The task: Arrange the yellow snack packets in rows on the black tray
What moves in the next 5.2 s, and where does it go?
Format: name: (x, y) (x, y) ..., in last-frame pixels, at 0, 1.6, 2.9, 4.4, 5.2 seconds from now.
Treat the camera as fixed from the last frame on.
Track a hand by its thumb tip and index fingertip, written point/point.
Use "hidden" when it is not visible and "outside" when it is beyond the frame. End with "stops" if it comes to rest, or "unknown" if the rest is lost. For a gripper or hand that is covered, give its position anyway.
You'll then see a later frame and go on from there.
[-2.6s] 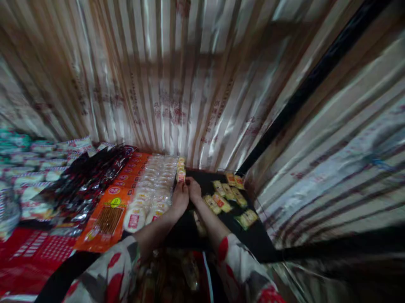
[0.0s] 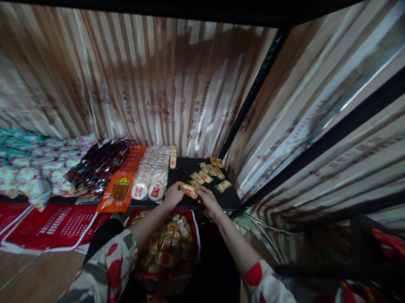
yellow snack packet: (189, 191) (174, 162) (174, 166) stops
yellow snack packet: (196, 184) (196, 184) (197, 187) (189, 180) (186, 182)
right hand: (196, 190)/(193, 187) (176, 166)/(176, 163) (196, 192)/(199, 186) (194, 184)/(191, 185) (191, 177)/(189, 184)

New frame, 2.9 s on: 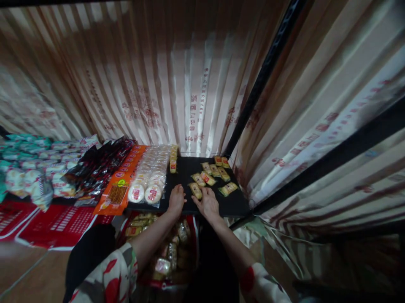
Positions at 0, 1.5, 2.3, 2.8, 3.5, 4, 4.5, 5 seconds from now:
yellow snack packet: (196, 190) (184, 184) (182, 185) (179, 177) (172, 165) stops
yellow snack packet: (199, 179) (199, 179) (199, 179) (199, 179) (199, 179) (199, 179) (196, 178) (190, 180)
left hand: (180, 187)/(182, 184) (177, 192)/(180, 188) (177, 186)/(176, 176) (177, 185)/(174, 182) unknown
right hand: (195, 195)/(198, 189) (191, 187)/(187, 188) (188, 180)/(186, 187) (179, 178)/(182, 183) (176, 171)/(175, 164) (175, 171)/(175, 166) (198, 184)/(200, 178) (193, 182)/(192, 181)

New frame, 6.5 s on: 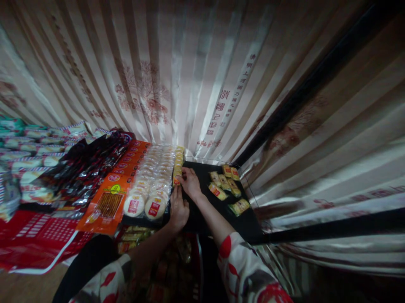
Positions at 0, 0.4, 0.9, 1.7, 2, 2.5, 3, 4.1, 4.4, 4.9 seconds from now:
yellow snack packet: (218, 192) (218, 192) (210, 185) (197, 186) (191, 172) (187, 157) stops
yellow snack packet: (215, 178) (215, 178) (215, 178) (215, 178) (215, 178) (215, 178) (215, 178) (212, 179) (207, 183) (203, 186)
right hand: (179, 176)/(180, 170) (179, 178)/(180, 171) (205, 184)/(205, 178) (196, 184)/(198, 181) (192, 172)/(193, 168) (189, 158)/(191, 155) (188, 157)/(188, 158) (211, 183)/(209, 177) (209, 188)/(206, 181) (208, 182)/(209, 183)

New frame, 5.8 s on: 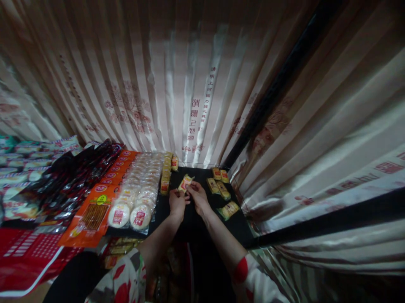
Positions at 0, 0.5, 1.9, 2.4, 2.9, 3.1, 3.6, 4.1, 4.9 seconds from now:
yellow snack packet: (185, 183) (177, 169) stops
yellow snack packet: (213, 186) (213, 186) (213, 186) (213, 186) (213, 184) (202, 187) (187, 197) (185, 199) (179, 177)
left hand: (182, 190)/(181, 189) (181, 198)/(184, 187) (181, 195)/(181, 185) (181, 196)/(183, 187) (181, 199)/(186, 191) (182, 204)/(189, 196) (179, 202)/(178, 190) (180, 201)/(178, 193) (177, 205)/(179, 191)
right hand: (187, 185)/(189, 183) (179, 169)/(179, 168) (175, 167)/(178, 166) (178, 169)/(181, 166) (208, 185)/(207, 181) (203, 190)/(198, 185) (188, 193)/(188, 189) (188, 191)/(188, 193) (180, 177)/(179, 173)

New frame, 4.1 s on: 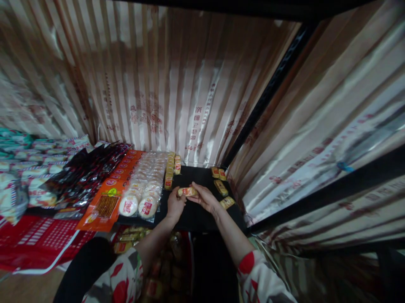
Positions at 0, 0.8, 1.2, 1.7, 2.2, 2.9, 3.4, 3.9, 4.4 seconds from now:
yellow snack packet: (187, 192) (182, 173) (178, 171) (178, 167) (178, 167) (177, 165) (177, 165) (177, 166) (177, 169)
right hand: (191, 184)/(191, 187) (183, 174)/(182, 171) (180, 172)/(180, 167) (178, 172)/(180, 168) (177, 171)/(178, 169) (177, 171)/(180, 169) (178, 170)/(180, 169) (177, 171)/(180, 169) (211, 172)/(213, 168)

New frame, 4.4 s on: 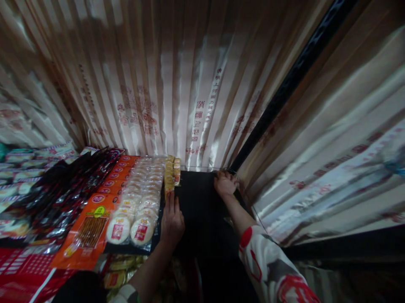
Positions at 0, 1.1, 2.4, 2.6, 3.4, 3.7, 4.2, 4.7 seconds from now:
yellow snack packet: (219, 174) (180, 178) (177, 183) (177, 183) (177, 183) (177, 183) hidden hidden
yellow snack packet: (230, 180) (230, 180) (229, 177) (229, 177) (226, 176) (211, 174) (177, 182) (176, 185)
right hand: (217, 179)/(219, 173) (179, 183)/(182, 179) (228, 182)/(229, 176) (230, 183)/(228, 178) (223, 178)/(225, 176) (209, 176)/(215, 166) (177, 188)/(181, 176) (179, 188)/(182, 179)

